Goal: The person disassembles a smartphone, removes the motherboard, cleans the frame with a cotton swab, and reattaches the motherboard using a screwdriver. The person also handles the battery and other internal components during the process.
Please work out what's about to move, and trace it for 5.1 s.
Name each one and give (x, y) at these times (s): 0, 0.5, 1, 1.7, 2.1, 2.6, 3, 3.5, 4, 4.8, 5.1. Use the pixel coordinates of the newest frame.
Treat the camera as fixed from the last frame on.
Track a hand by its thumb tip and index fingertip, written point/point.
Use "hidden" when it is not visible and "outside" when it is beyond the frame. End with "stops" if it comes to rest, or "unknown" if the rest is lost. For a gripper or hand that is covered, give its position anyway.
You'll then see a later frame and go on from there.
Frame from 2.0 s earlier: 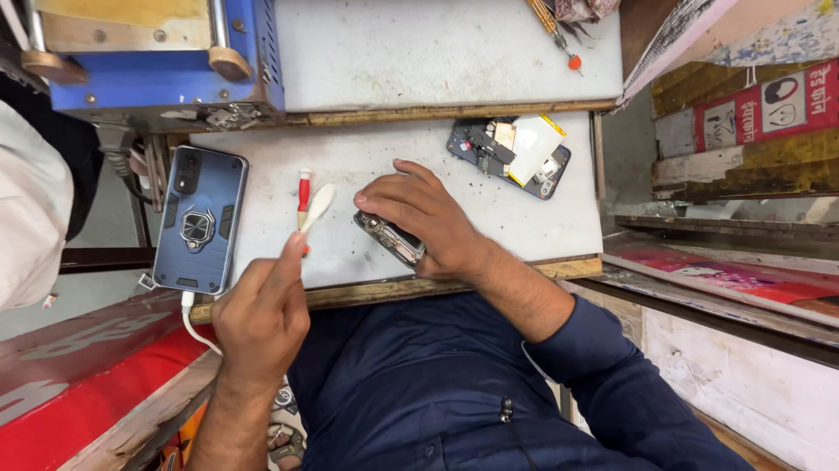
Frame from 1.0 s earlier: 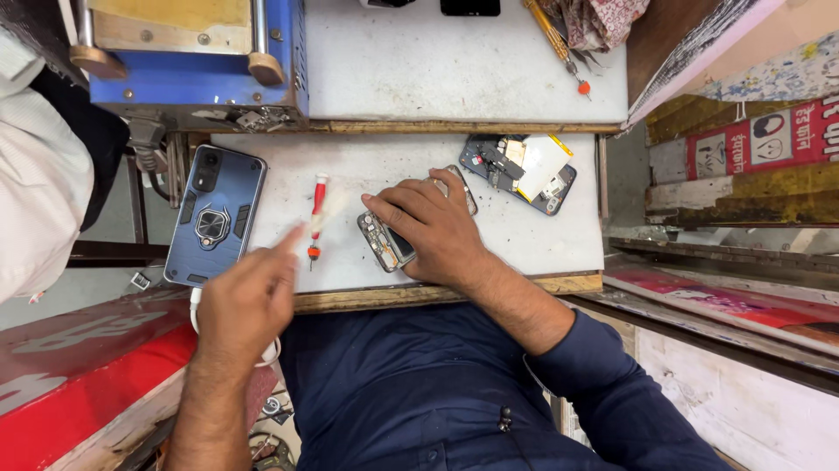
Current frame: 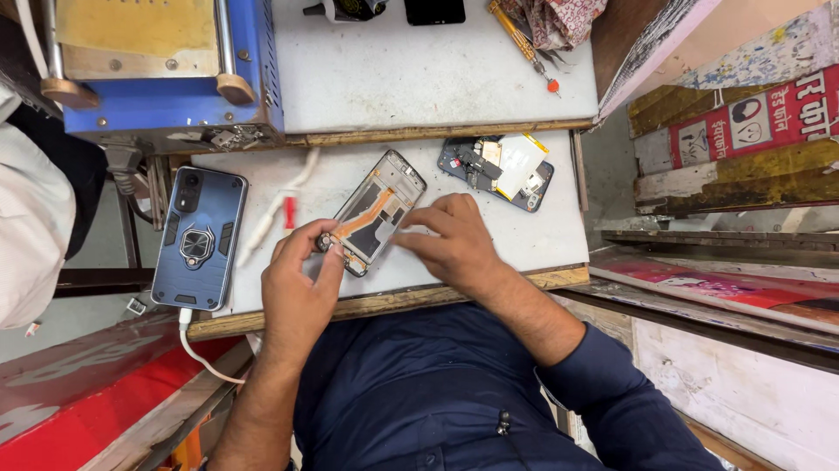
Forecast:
small black plastic cover piece: (480, 165) (480, 165) (480, 165) (480, 165) (480, 165) (478, 163) (476, 162) (474, 161) (456, 177) (412, 248) (416, 244)
left hand: (338, 251)/(330, 223) (357, 262)/(344, 264) (375, 246)/(371, 208) (362, 244)/(362, 230) (362, 242)/(360, 230) (364, 240)/(362, 228) (364, 242)/(363, 229) (363, 242)/(362, 228) (366, 243)/(366, 223) (390, 257)/(382, 246) (366, 246)/(352, 226)
right hand: (406, 245)/(393, 237) (390, 284)/(382, 250) (435, 246)/(424, 222) (492, 183)/(493, 150) (489, 177)/(491, 148) (493, 165)/(489, 148) (500, 158)/(497, 149) (486, 163)/(484, 131) (471, 195)/(461, 157) (421, 253)/(412, 240) (422, 248)/(420, 235)

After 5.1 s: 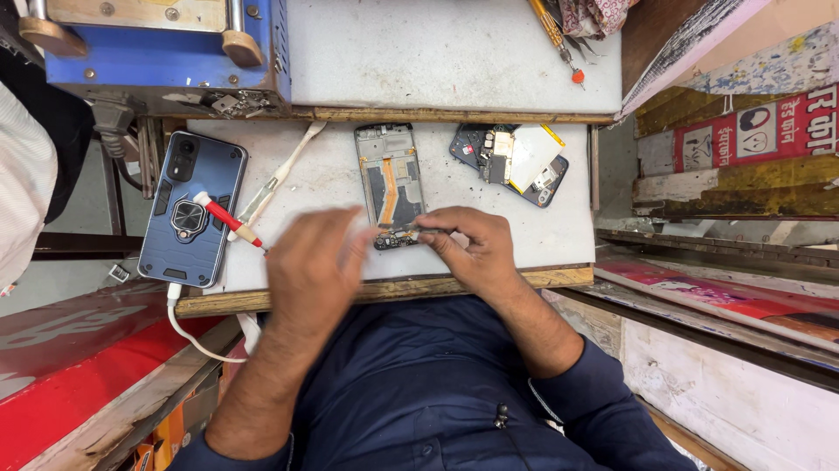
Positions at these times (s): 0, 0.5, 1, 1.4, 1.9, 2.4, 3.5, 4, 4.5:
white toothbrush: (275, 179) (322, 177) (412, 231) (410, 231) (412, 234) (409, 232) (416, 232) (423, 229) (417, 223)
small black plastic cover piece: (419, 232) (429, 205) (435, 196) (433, 198) (432, 196) (433, 196) (434, 199) (434, 196) (438, 204)
left hand: (367, 231)/(354, 209) (322, 189)/(315, 168) (400, 254)/(411, 216) (398, 258)/(411, 214) (405, 264)/(412, 218) (400, 265)/(409, 217) (399, 256)/(425, 217) (412, 259)/(433, 213) (400, 253)/(422, 209)
right hand: (424, 236)/(423, 223) (428, 214)/(437, 209) (441, 206)/(449, 201) (439, 206)/(446, 201) (437, 206)/(444, 203) (438, 206)/(443, 201) (443, 209)/(447, 204) stops

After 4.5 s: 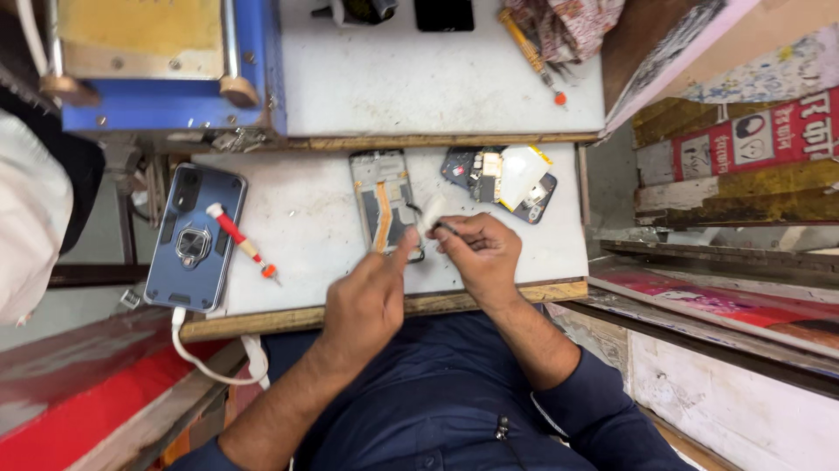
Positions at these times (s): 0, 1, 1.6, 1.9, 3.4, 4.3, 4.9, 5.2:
white toothbrush: (413, 242) (314, 202) (271, 209) stops
small black plastic cover piece: (434, 222) (433, 217) (410, 254) (407, 258) (397, 257) (397, 257) (402, 254) (397, 260)
left hand: (398, 272)/(417, 229) (301, 224)/(315, 189) (393, 264)/(387, 245) (394, 276)/(390, 258) (364, 276)/(373, 258) (381, 266)/(369, 259) (382, 262)/(366, 253) (366, 255)/(357, 248)
right hand: (442, 227)/(446, 226) (444, 220)/(449, 219) (420, 249)/(413, 237) (451, 247)/(437, 237) (423, 260)/(419, 244) (423, 267)/(419, 254) (396, 312)/(393, 269) (391, 313)/(389, 265)

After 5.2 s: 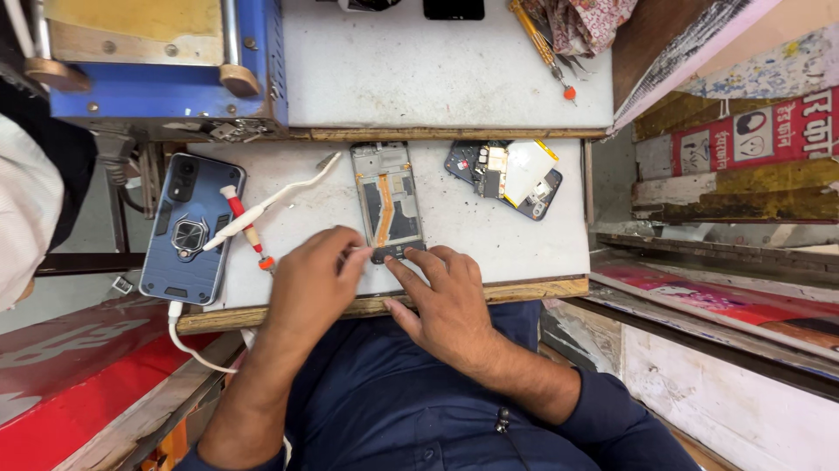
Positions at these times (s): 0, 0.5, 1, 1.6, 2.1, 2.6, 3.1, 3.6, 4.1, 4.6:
red precision screwdriver: (248, 228) (248, 228) (248, 228) (240, 221) (258, 228) (258, 228) (258, 228) (258, 228) (258, 228) (269, 214)
dark blue phone back cover: (503, 178) (503, 178) (503, 178) (503, 178) (503, 178) (503, 178) (503, 178) (505, 177) (504, 194) (503, 195)
phone motherboard: (492, 170) (492, 170) (492, 170) (492, 170) (492, 170) (492, 170) (492, 170) (492, 170) (495, 200) (500, 192)
left hand: (366, 248)/(357, 241) (251, 223)/(226, 202) (292, 212)/(267, 219) (262, 226)/(253, 210) (381, 255)/(372, 228) (386, 254)/(371, 228) (384, 251)/(374, 231) (383, 250)/(374, 233) (318, 237)/(310, 222) (279, 223)/(262, 190)
right hand: (390, 306)/(389, 259) (381, 312)/(383, 258) (381, 313)/(382, 259) (397, 289)/(395, 253) (429, 271)/(424, 251) (491, 215)/(495, 192) (518, 216)/(521, 199) (541, 218)/(539, 211) (552, 223)/(549, 215) (482, 227)/(487, 210)

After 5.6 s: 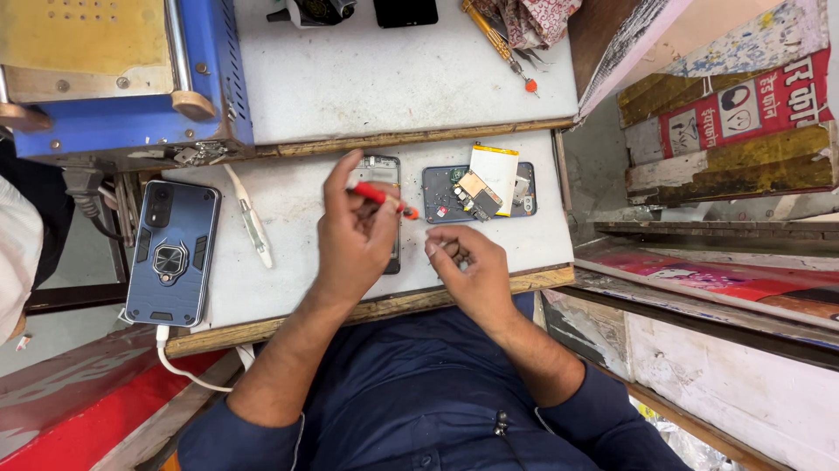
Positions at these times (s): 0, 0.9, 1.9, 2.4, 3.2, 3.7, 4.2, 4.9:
red precision screwdriver: (385, 200) (373, 248) (312, 270) (324, 264) (341, 260) hidden hidden (411, 201)
left hand: (391, 205)/(357, 153) (381, 254)/(344, 215) (324, 269)/(286, 254) (337, 262)/(307, 241) (347, 262)/(351, 231) (348, 268)/(354, 230) (346, 271)/(359, 241) (419, 210)/(399, 175)
right hand: (428, 247)/(429, 231) (410, 258)/(415, 250) (385, 286)/(375, 265) (386, 285)/(376, 266) (398, 273)/(394, 263) (396, 273)/(394, 262) (396, 274)/(394, 263) (415, 292)/(430, 293)

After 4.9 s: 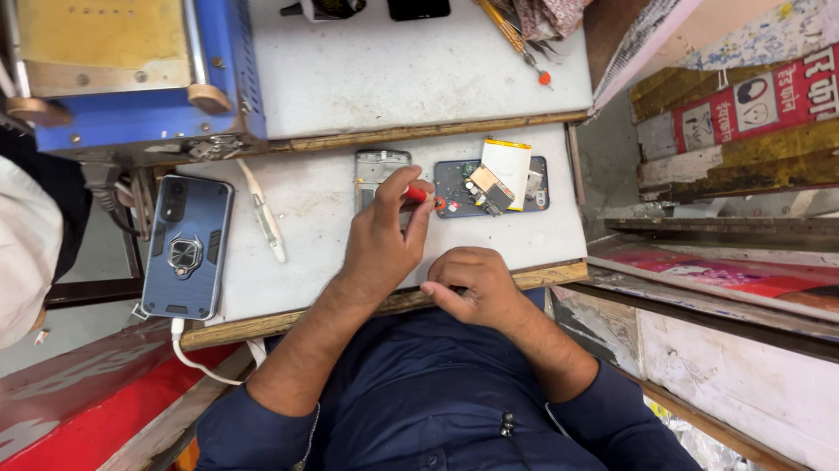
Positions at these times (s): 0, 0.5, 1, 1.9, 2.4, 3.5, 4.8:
red precision screwdriver: (422, 196) (435, 190) (349, 255) (375, 248) (380, 253) hidden hidden
left hand: (430, 205)/(411, 170) (444, 199)/(429, 160) (366, 254)/(316, 224) (394, 249)/(350, 218) (403, 254)/(368, 232) (413, 263)/(440, 232) (414, 263)/(444, 242)
right hand: (425, 288)/(440, 289) (452, 264)/(452, 272) (423, 256)/(419, 244) (419, 262)/(417, 251) (419, 263)/(417, 251) (428, 259)/(427, 241) (460, 183)/(465, 177)

